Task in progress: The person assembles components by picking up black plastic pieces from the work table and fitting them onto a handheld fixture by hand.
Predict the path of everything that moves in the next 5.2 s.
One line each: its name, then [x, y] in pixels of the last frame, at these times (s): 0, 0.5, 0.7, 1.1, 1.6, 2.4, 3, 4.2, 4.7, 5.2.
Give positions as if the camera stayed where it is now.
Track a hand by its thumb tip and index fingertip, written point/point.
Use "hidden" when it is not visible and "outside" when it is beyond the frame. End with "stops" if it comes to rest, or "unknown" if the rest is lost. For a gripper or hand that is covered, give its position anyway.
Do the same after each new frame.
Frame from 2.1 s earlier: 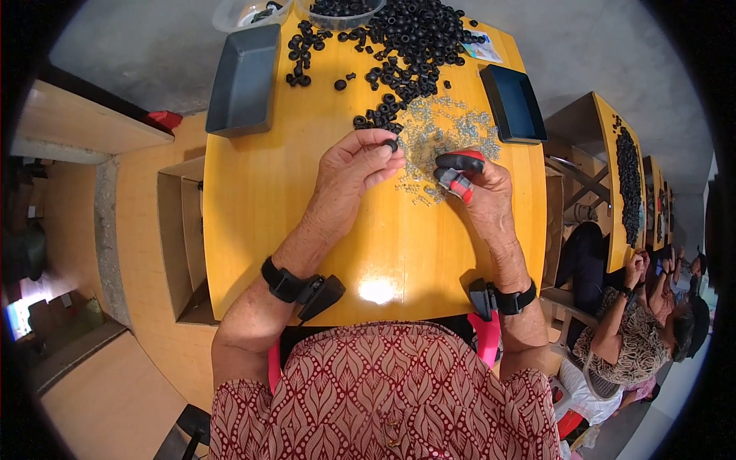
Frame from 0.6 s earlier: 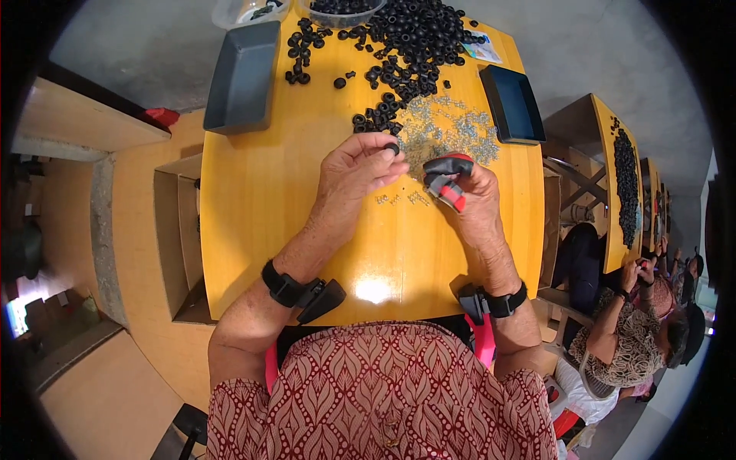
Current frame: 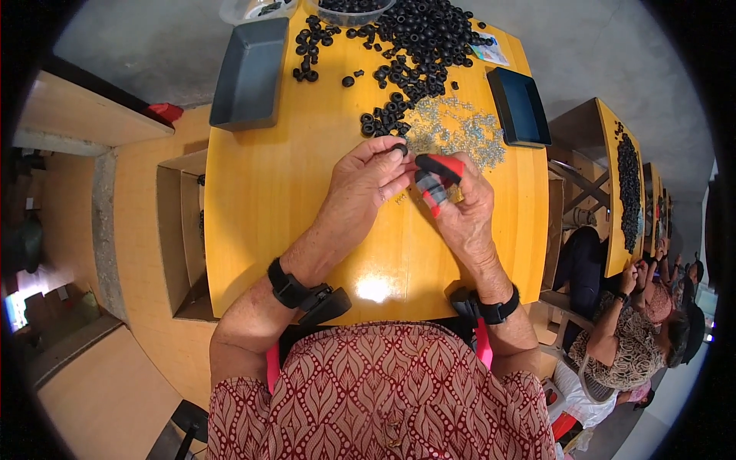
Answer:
black round plastic cap: [400, 149] [408, 153] [407, 153] [407, 156] [416, 164] [427, 174] [428, 178] [386, 132] [349, 119] [355, 118]
small metal spring: hidden hidden hidden hidden [425, 175] [429, 176] [431, 179] [389, 132] [352, 119] [358, 118]
left hand: [394, 153]/[400, 143] [396, 154]/[409, 146] [394, 153]/[409, 145] [395, 153]/[407, 151] [404, 159]/[417, 155] [422, 176]/[430, 167] [420, 179]/[426, 171] [378, 134]/[386, 125] [341, 122]/[347, 114] [348, 122]/[355, 112]
right hand: [421, 183]/[423, 167] [401, 211]/[399, 194] [405, 218]/[398, 198] [411, 214]/[398, 195] [430, 195]/[437, 173] [436, 196]/[447, 175] [443, 194]/[450, 176] [489, 165]/[491, 137] [462, 91]/[467, 78] [452, 94]/[455, 77]

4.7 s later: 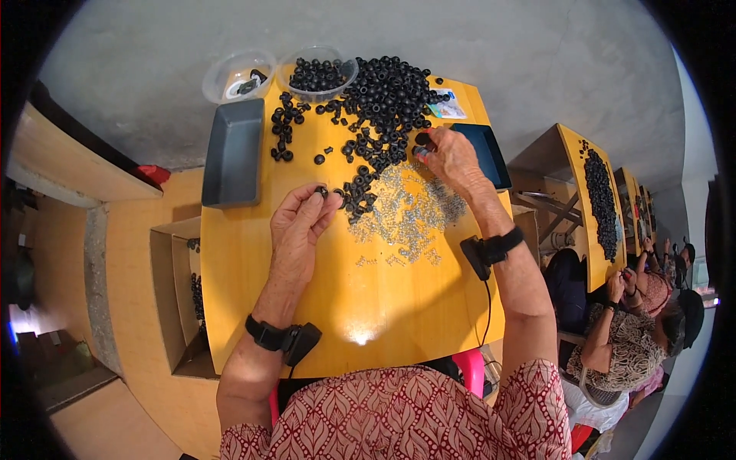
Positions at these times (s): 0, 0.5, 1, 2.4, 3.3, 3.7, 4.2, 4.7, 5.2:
black round plastic cap: [322, 192] [327, 191] [333, 196] [328, 193] [327, 194] [352, 207] [393, 230] [412, 236] [411, 242]
small metal spring: [324, 192] [329, 191] [335, 196] [330, 193] [329, 194] [354, 207] [395, 230] [414, 235] hidden
small black plastic plug: hidden [411, 140] [416, 165] [442, 231] hidden hidden [429, 249] [421, 246] [417, 247]
left hand: [315, 196]/[320, 188] [321, 195]/[327, 185] [328, 200]/[333, 192] [323, 196]/[330, 187] [320, 198]/[327, 189] [346, 210]/[353, 201] [386, 231]/[391, 221] [406, 241]/[409, 229] [408, 250]/[407, 235]
right hand: [423, 150]/[426, 137] [414, 154]/[416, 136] [421, 172]/[414, 154] [440, 245]/[444, 216] [448, 254]/[449, 239] [445, 252]/[450, 236] [429, 263]/[433, 243] [422, 264]/[431, 244] [422, 267]/[431, 251]

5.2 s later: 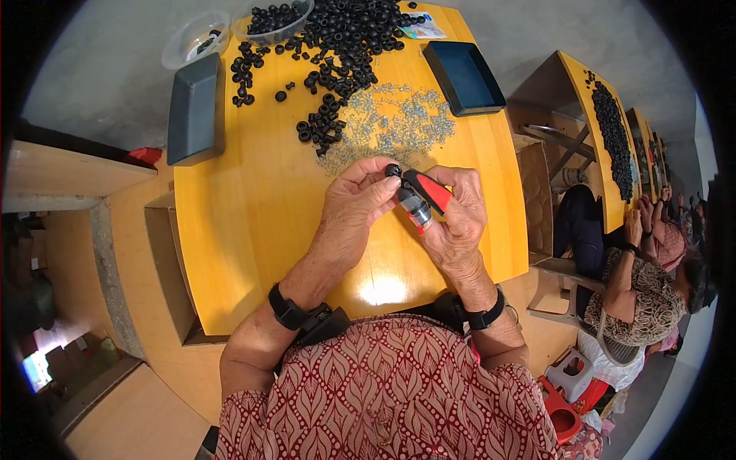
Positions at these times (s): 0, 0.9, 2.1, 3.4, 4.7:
black round plastic cap: [393, 172] [393, 176] [399, 182] [405, 186] [408, 195]
small black plastic plug: [400, 177] [401, 178] [410, 180] [414, 184] hidden
left hand: [391, 181]/[389, 165] [393, 184]/[392, 169] [392, 188]/[400, 176] [399, 188]/[408, 178] [399, 193]/[408, 188]

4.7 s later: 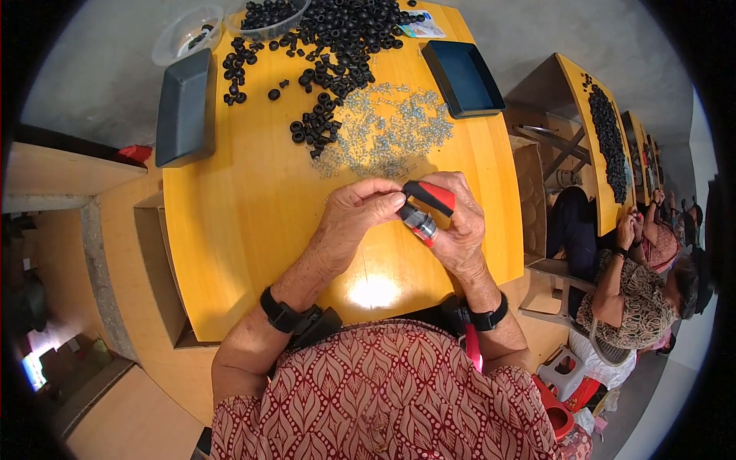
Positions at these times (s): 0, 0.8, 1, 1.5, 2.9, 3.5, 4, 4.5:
left hand: [395, 197]/[404, 192] [399, 198]/[405, 194] [400, 198]/[406, 194] [399, 201]/[403, 198] [377, 175]/[408, 176] [369, 169]/[383, 182] [397, 194]/[401, 187] [395, 199]/[398, 191]
right hand: [407, 215]/[413, 189] [408, 216]/[416, 183] [410, 214]/[419, 182] [406, 215]/[415, 189] [374, 230]/[378, 214] [396, 201]/[408, 180] [400, 205]/[409, 176] [402, 214]/[409, 185]

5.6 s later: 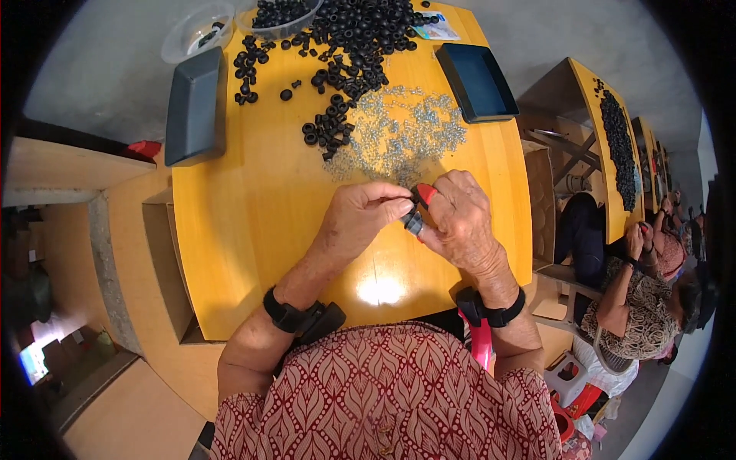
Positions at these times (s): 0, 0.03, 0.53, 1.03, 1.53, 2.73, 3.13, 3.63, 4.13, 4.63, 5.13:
black round plastic cap: [414, 204] [414, 204] [414, 203] [409, 200] [413, 206] hidden [384, 207] [422, 185] [467, 171] [537, 152] [556, 129]
small black plastic plug: hidden hidden hidden hidden hidden hidden [384, 208] [422, 185] [467, 171] [536, 153] [556, 129]
left hand: [405, 205]/[409, 197] [405, 206]/[408, 197] [405, 203]/[409, 197] [399, 187]/[404, 190] [407, 200]/[405, 202] [379, 165]/[416, 162] [359, 157]/[405, 153] [364, 159]/[397, 157] [389, 173]/[410, 171] [415, 190]/[433, 187] [409, 191]/[425, 189]
right hand: [416, 216]/[425, 196] [416, 217]/[425, 198] [412, 218]/[421, 194] [411, 214]/[421, 190] [408, 220]/[418, 199] [382, 223]/[393, 209] [380, 214]/[390, 201] [414, 189]/[435, 186] [454, 177]/[475, 176] [522, 155]/[542, 152] [549, 126]/[566, 131]

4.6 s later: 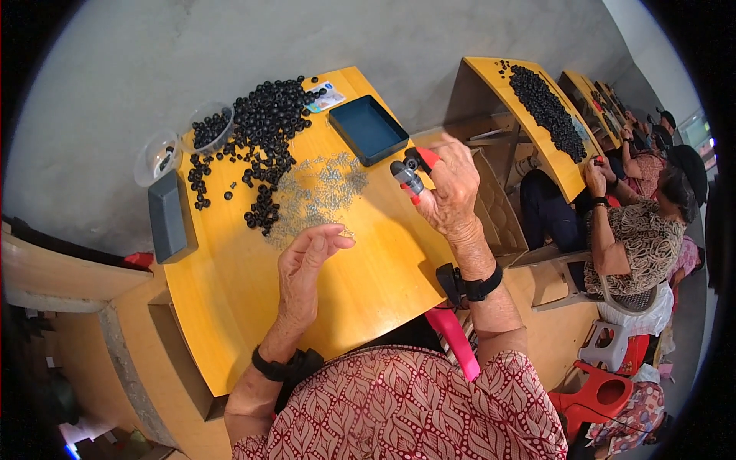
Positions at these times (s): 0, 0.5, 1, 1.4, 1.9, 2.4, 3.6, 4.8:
black round plastic cap: [412, 162] [407, 136] [403, 133] [319, 254] [148, 309] hidden hidden hidden
small black plastic plug: [412, 163] [407, 136] [403, 133] [244, 229] [148, 309] hidden hidden hidden
black round plastic cap: [228, 195] [228, 195] [228, 195] [228, 195] [228, 195] [228, 195] hidden [316, 254]
left hand: [318, 236]/[339, 229] [318, 238]/[338, 233] [317, 240]/[335, 234] [311, 254]/[307, 232] [144, 311]/[143, 304] [147, 315]/[145, 306] [234, 208]/[234, 200] [311, 258]/[307, 251]
right hand: [400, 172]/[418, 160] [397, 138]/[420, 132] [398, 139]/[412, 127] [326, 265]/[321, 243] [346, 242]/[337, 226] [353, 237]/[342, 222] [403, 223]/[396, 204] [328, 266]/[317, 242]

